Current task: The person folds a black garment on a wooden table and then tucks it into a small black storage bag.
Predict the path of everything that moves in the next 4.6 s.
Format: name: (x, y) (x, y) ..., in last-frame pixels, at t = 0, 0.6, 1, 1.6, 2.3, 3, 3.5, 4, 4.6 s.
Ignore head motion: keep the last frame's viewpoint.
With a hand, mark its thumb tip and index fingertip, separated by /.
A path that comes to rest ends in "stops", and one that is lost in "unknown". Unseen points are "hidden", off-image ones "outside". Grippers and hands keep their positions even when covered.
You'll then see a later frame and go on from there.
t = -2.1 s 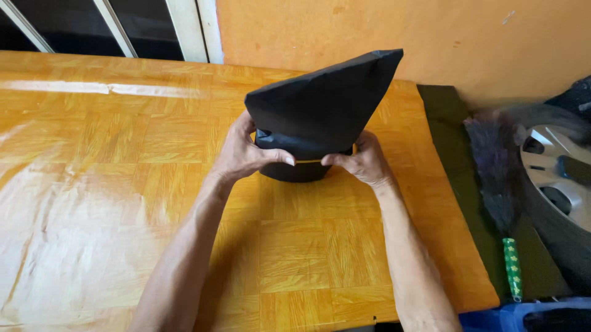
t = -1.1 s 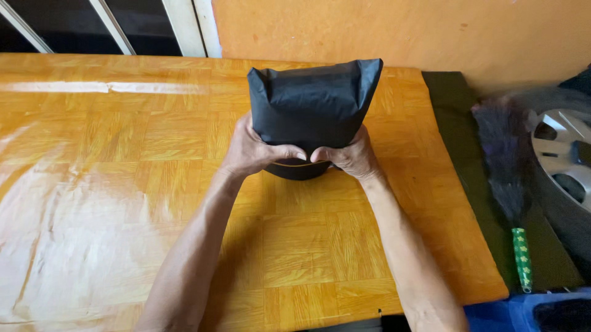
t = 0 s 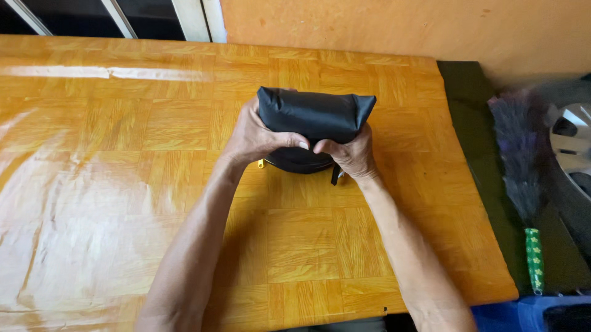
black storage pouch with yellow zipper: (310, 122) (306, 129) (306, 127) (299, 101) (295, 101) (295, 105) (335, 139) (328, 153) (328, 149)
folded black garment: (300, 169) (298, 172) (299, 171) (301, 135) (298, 140) (295, 141) hidden hidden hidden
left hand: (308, 148)/(296, 95) (301, 146)/(296, 118) (303, 149)/(296, 128) (293, 130)/(272, 117) (284, 131)/(266, 131) (267, 133)/(254, 133) (314, 182)/(301, 173) (320, 138)/(300, 139) (326, 149)/(279, 111)
right hand: (311, 143)/(329, 111) (307, 142)/(322, 121) (308, 134)/(326, 113) (310, 146)/(333, 126) (311, 137)/(337, 128) (326, 142)/(336, 140) (378, 111)/(382, 89) (320, 134)/(338, 116) (343, 106)/(370, 113)

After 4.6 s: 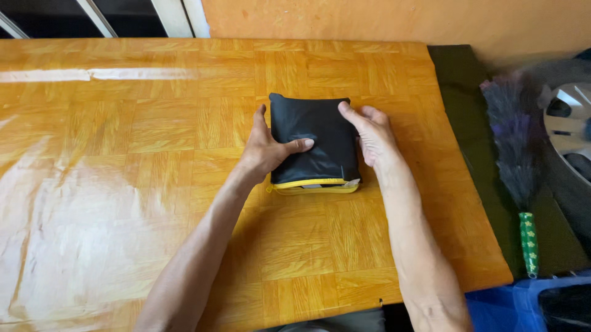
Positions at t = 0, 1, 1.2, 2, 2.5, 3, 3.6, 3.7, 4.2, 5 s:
black storage pouch with yellow zipper: (313, 142) (300, 146) (300, 145) (299, 135) (296, 148) (288, 152) (286, 153) (286, 152) stops
left hand: (310, 142)/(261, 106) (311, 163)/(299, 119) (311, 161)/(300, 118) (313, 136)/(259, 94) (317, 165)/(296, 111) (305, 174)/(286, 117) (306, 188)/(279, 118) (306, 193)/(280, 116) (300, 203)/(284, 112) (269, 130)/(235, 109)
right hand: (325, 97)/(355, 103) (292, 126)/(313, 113) (290, 126)/(313, 112) (316, 110)/(323, 94) (342, 105)/(352, 89) (281, 138)/(295, 117) (274, 161)/(289, 118) (274, 170)/(287, 120) (297, 197)/(289, 115) (296, 148)/(323, 105)

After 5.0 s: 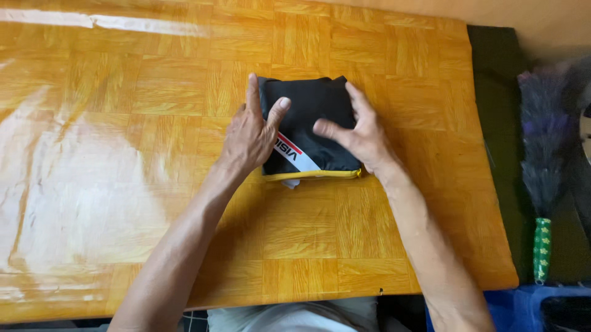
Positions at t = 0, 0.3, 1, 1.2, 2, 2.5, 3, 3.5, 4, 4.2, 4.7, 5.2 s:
black storage pouch with yellow zipper: (307, 127) (322, 111) (311, 153) (310, 152) (320, 101) (318, 100) (316, 118) stops
left hand: (288, 103)/(253, 76) (297, 97)/(310, 97) (322, 205)/(309, 112) (314, 201)/(309, 112) (285, 143)/(298, 107) (283, 130)/(284, 132) (307, 140)/(304, 101) (305, 149)/(301, 103) (303, 151)/(302, 102) (302, 158)/(307, 85) (317, 144)/(304, 81) (316, 167)/(316, 97)
right hand: (315, 126)/(349, 82) (360, 103)/(367, 57) (306, 159)/(314, 107) (314, 200)/(314, 111) (321, 150)/(325, 106) (335, 135)/(326, 111) (311, 142)/(338, 85) (302, 153)/(332, 80) (294, 129)/(332, 80) (295, 130)/(336, 78) (298, 121)/(337, 74) (299, 142)/(319, 80)

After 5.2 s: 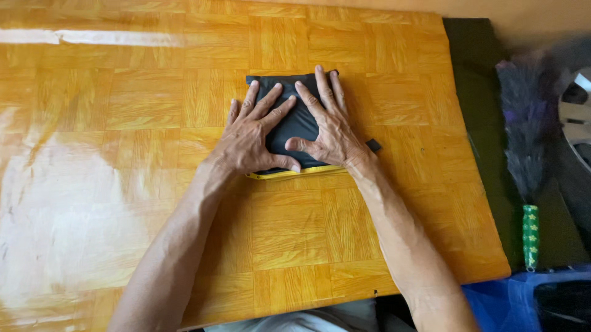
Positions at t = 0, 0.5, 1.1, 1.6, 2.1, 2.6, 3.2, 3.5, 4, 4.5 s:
black storage pouch with yellow zipper: (294, 124) (293, 123) (276, 110) (280, 105) (285, 98) (286, 99) (260, 97) (259, 91) stops
left hand: (301, 171)/(295, 100) (300, 166)/(288, 91) (274, 144)/(234, 99) (270, 146)/(232, 105) (274, 143)/(238, 106) (270, 145)/(239, 104) (261, 155)/(244, 106) (276, 140)/(269, 147) (276, 146)/(273, 150) (279, 153)/(274, 155)
right hand: (281, 147)/(297, 83) (283, 144)/(297, 83) (276, 125)/(306, 77) (243, 171)/(271, 172) (273, 159)/(279, 163) (282, 158)/(281, 157) (285, 159)/(279, 156) (295, 147)/(288, 144) (301, 144)/(295, 140) (302, 139)/(298, 140)

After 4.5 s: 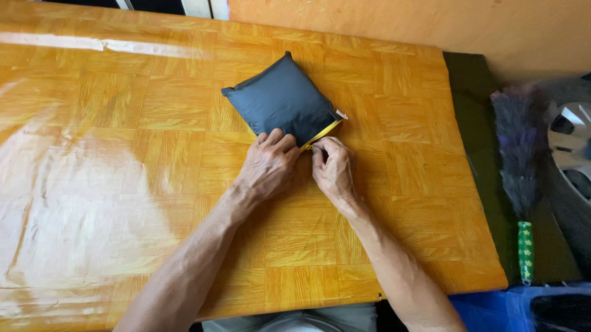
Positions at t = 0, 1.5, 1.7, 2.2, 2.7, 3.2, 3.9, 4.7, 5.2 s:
black storage pouch with yellow zipper: (282, 102) (273, 115) (272, 115) (274, 120) (278, 138) (311, 159) (305, 158) (314, 136) (309, 149)
left hand: (295, 159)/(290, 161) (296, 160)/(295, 166) (293, 160)/(293, 166) (285, 181)/(277, 172) (281, 132)/(237, 112) (316, 147)/(293, 127) (291, 118)/(280, 132) (312, 163)/(275, 102) (304, 151)/(290, 134)
right hand: (316, 148)/(312, 149) (323, 142)/(323, 145) (324, 141)/(325, 143) (343, 143)/(340, 143) (319, 118)/(328, 117) (345, 113)/(338, 135) (342, 121)/(341, 144) (315, 138)/(330, 129) (352, 107)/(329, 117)

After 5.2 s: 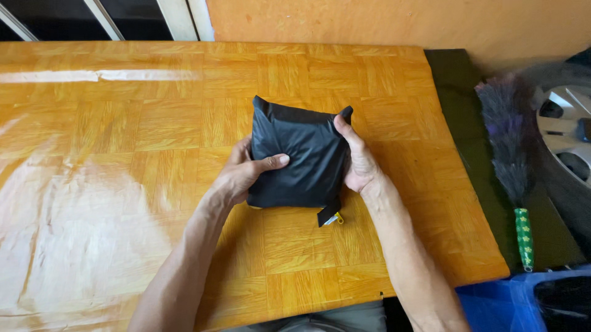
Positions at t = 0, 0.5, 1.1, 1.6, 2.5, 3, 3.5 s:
black storage pouch with yellow zipper: (297, 156) (290, 160) (294, 156) (289, 185) (297, 169) (297, 168) (287, 170)
left hand: (291, 158)/(278, 143) (275, 122)/(273, 135) (268, 117)/(258, 127) (260, 137)/(264, 129) (276, 131)/(277, 137) (262, 127)/(242, 127) (299, 165)/(288, 133)
right hand: (333, 112)/(314, 123) (313, 127)/(314, 135) (348, 112)/(307, 115) (291, 166)/(298, 128) (325, 114)/(310, 127) (333, 122)/(326, 137) (291, 152)/(300, 124)

